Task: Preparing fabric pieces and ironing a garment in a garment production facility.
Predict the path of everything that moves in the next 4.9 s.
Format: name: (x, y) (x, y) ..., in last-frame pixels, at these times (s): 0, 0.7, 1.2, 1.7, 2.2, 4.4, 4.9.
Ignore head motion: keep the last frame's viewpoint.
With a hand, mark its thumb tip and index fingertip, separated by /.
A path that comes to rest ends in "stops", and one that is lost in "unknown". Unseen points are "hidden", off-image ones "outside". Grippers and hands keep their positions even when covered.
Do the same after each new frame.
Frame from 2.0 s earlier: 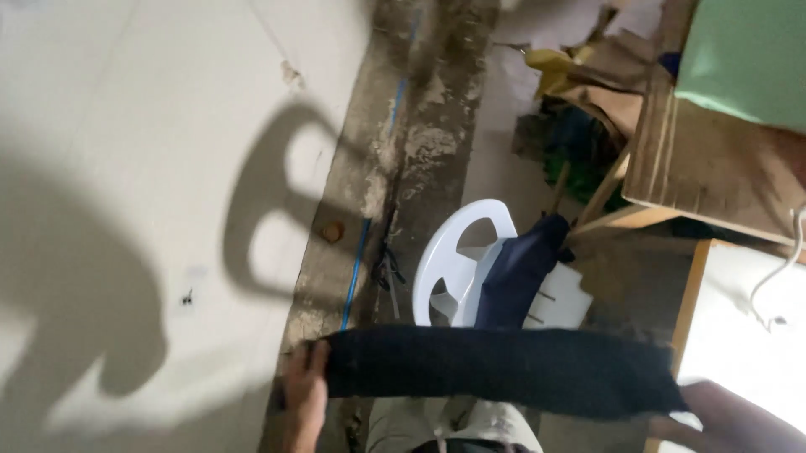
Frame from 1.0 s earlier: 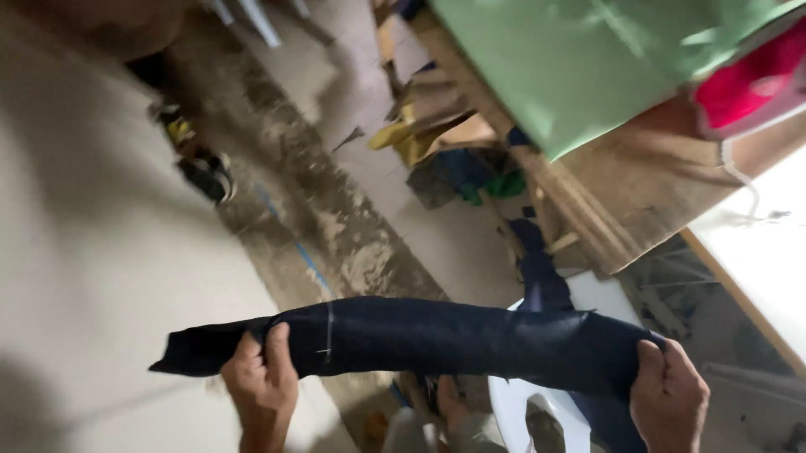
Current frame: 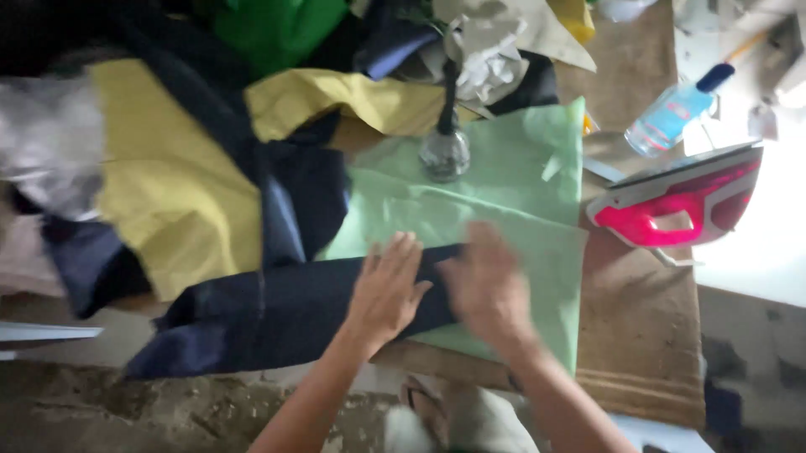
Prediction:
long navy fabric strip: (315, 308) (373, 294) (385, 293) (358, 266) (345, 262) (361, 267) (361, 267)
clear spray bottle with black nozzle: (445, 146) (445, 146) (445, 146) (445, 146) (445, 146) (570, 338) (498, 134)
left hand: (415, 279)/(410, 240) (506, 243)/(487, 236) (497, 223)/(505, 208) (499, 257)/(510, 218) (457, 250)/(464, 212) unknown
right hand: (445, 258)/(467, 226) (515, 264)/(516, 254) (518, 261)/(524, 258) (468, 309)/(512, 271) (494, 283)/(529, 251) (523, 263)/(545, 275) (490, 87)/(512, 63)

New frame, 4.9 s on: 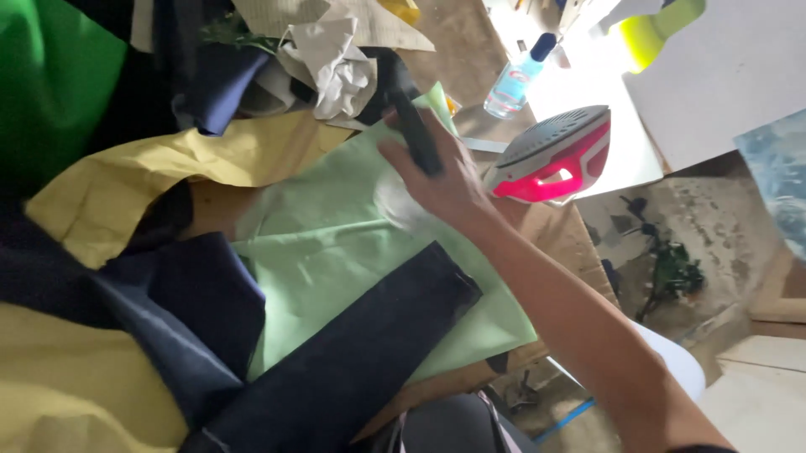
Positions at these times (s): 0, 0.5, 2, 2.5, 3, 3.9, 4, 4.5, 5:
long navy fabric strip: (317, 384) (344, 373) (322, 398) (329, 402) (364, 396) (333, 401) (325, 400) (335, 384) (350, 365)
pink and white clothes iron: (554, 161) (554, 161) (485, 271) (480, 273) (448, 307) (443, 276) (430, 264) (458, 278) (433, 264)
clear spray bottle with black nozzle: (408, 189) (369, 170) stops
right hand: (383, 150)/(394, 118) (488, 217)/(490, 198) (478, 248)/(481, 246) (469, 254)/(458, 223) (452, 297)/(430, 269) (429, 264)/(419, 231) (422, 260)/(412, 226) (449, 269)/(439, 240) (421, 257)/(415, 229)

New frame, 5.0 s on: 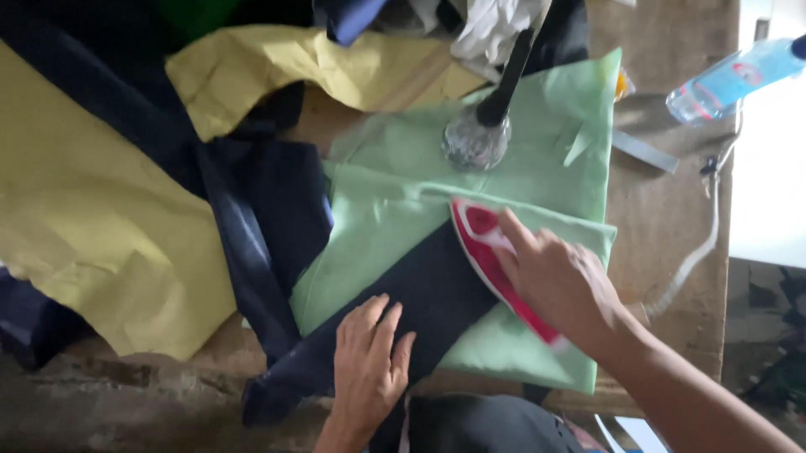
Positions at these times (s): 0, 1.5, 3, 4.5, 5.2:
long navy fabric strip: (378, 325) (372, 336) (283, 438) (305, 345) (310, 340)
pink and white clothes iron: (504, 267) (540, 300) (618, 302) (492, 310) (532, 377)
left hand: (412, 331)/(400, 306) (368, 317)/(344, 303) (246, 377)/(251, 385) (455, 313)/(435, 263) (454, 314)/(433, 264)
right hand: (493, 253)/(501, 220) (529, 281)/(534, 244) (447, 271)/(427, 217) (489, 287)/(489, 250) (527, 354)/(533, 311)

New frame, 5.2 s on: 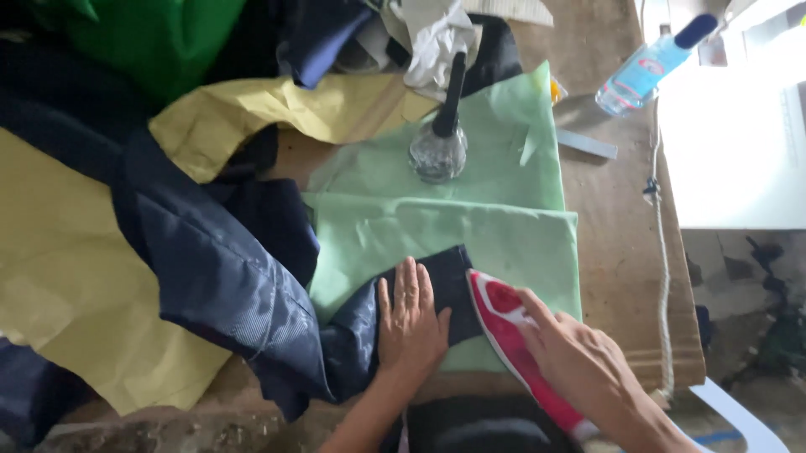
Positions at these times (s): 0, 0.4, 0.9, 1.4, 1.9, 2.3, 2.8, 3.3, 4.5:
pink and white clothes iron: (525, 346) (488, 303) (495, 299) (509, 328) (496, 303) (524, 341) (487, 297) (515, 337) (522, 329)
right hand: (519, 333)/(518, 292) (481, 284)/(482, 255) (489, 277)/(490, 250) (512, 306)/(503, 271) (490, 282)/(491, 254) (515, 320)/(513, 281) (480, 274)/(480, 247) (510, 310)/(509, 279) (508, 300)/(509, 270)

